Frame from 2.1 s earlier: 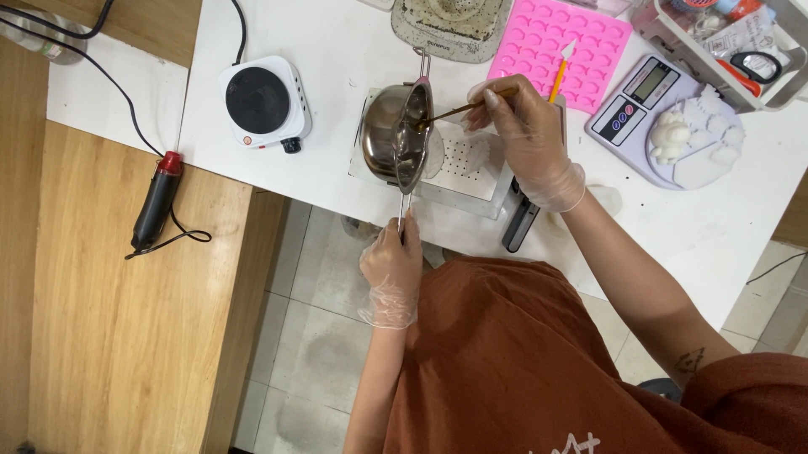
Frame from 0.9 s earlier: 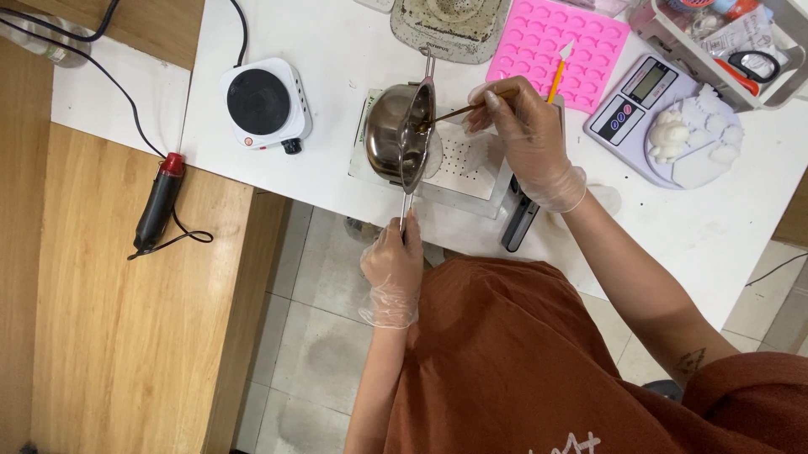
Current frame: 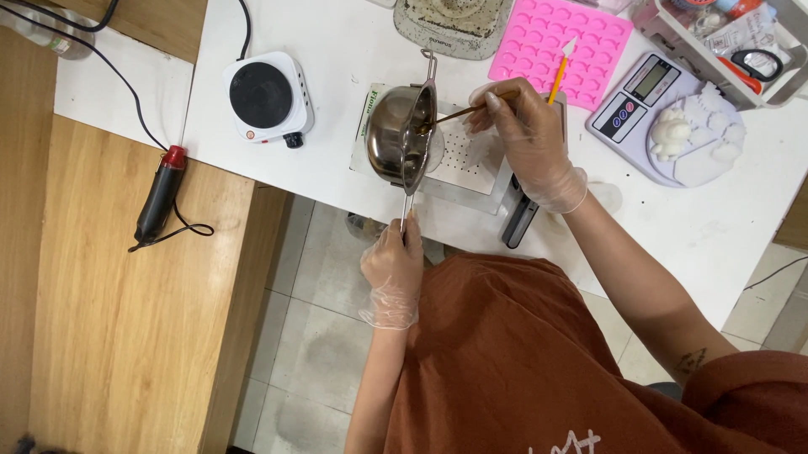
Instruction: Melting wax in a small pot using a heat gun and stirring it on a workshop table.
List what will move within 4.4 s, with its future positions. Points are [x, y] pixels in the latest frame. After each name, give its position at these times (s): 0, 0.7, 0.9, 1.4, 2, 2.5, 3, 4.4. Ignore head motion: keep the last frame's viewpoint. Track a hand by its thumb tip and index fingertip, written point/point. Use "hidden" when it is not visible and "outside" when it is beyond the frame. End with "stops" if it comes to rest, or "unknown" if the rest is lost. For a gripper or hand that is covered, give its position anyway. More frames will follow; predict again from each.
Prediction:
small steel melting pot with wire handle: [401, 136] [402, 140] [401, 140] [401, 142] [401, 144] [401, 144] [403, 145] [377, 139]
long gold stirring spoon: [467, 111] [466, 113] [467, 113] [468, 114] [468, 115] [468, 115] [470, 116] [493, 98]
left hand: [411, 214]/[404, 227] [412, 218]/[403, 225] [411, 219]/[403, 229] [410, 221]/[402, 230] [411, 221]/[404, 233] [411, 221]/[404, 233] [413, 221]/[406, 236] [401, 214]/[405, 244]
right hand: [489, 100]/[480, 100] [489, 104]/[479, 106] [488, 104]/[478, 106] [488, 104]/[480, 108] [489, 105]/[481, 107] [489, 105]/[481, 108] [490, 106]/[482, 109] [537, 80]/[517, 88]

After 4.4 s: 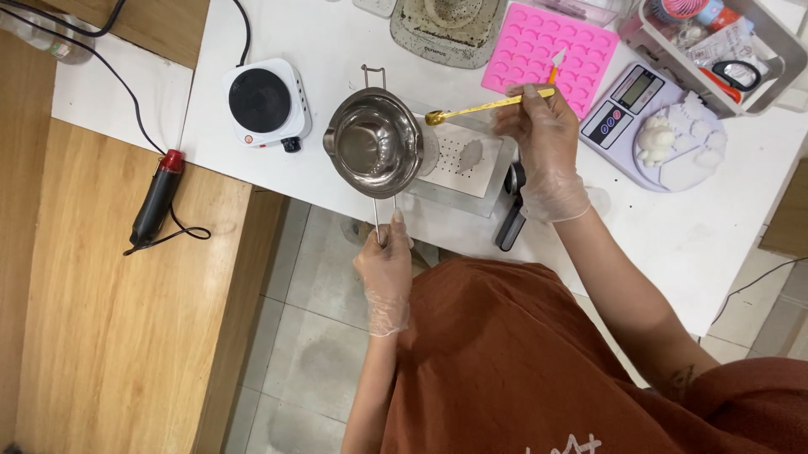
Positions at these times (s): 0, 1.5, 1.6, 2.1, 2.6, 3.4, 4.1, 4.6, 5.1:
small steel melting pot with wire handle: [375, 144] [245, 132] [243, 131] [231, 118] [249, 99] stops
long gold stirring spoon: [489, 105] [496, 239] [490, 242] [466, 221] [446, 160] [436, 138] [435, 134] [437, 146] [452, 141]
left hand: [398, 217]/[402, 246] [263, 185]/[274, 212] [262, 182]/[272, 209] [249, 176]/[268, 189] [211, 166]/[211, 172] [184, 153]/[167, 148] [197, 147]/[184, 144] [200, 146]/[190, 143] [207, 146]/[197, 142]
right hand: [530, 88]/[512, 95] [532, 261]/[514, 250] [528, 263]/[510, 254] [501, 237]/[490, 232] [459, 161]/[465, 162] [450, 134]/[451, 140] [449, 128]/[450, 134] [450, 139]/[452, 147] [467, 128]/[470, 138]

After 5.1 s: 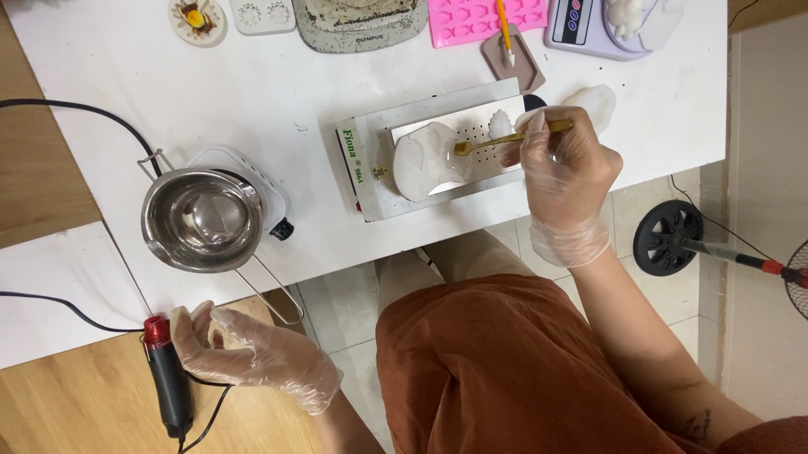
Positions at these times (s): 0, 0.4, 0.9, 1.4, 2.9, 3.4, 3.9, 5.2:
long gold stirring spoon: [510, 137] [508, 143] [507, 142] [507, 141] [511, 178] [526, 189] [508, 175] [495, 178]
left hand: [217, 315]/[187, 316] [220, 311]/[189, 311] [219, 310]/[191, 310] [220, 310]/[186, 306] [232, 305]/[198, 299] [240, 302]/[204, 296] [243, 297]/[210, 288] [242, 291]/[209, 282]
right hand: [527, 116]/[528, 124] [519, 126]/[520, 131] [519, 124]/[519, 130] [519, 121]/[521, 129] [525, 188]/[531, 184] [540, 196]/[545, 183] [528, 180]/[526, 176] [508, 184]/[512, 182]

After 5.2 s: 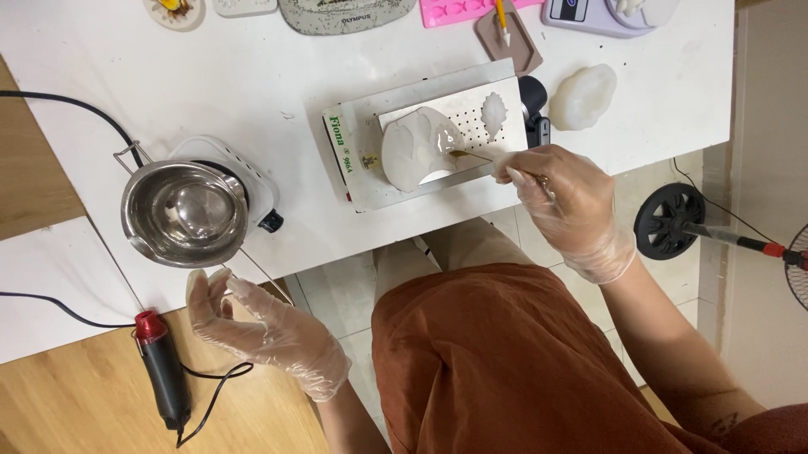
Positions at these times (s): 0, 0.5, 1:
right hand: [507, 169]/[511, 166] [495, 175]/[502, 171] [490, 186]/[498, 173]

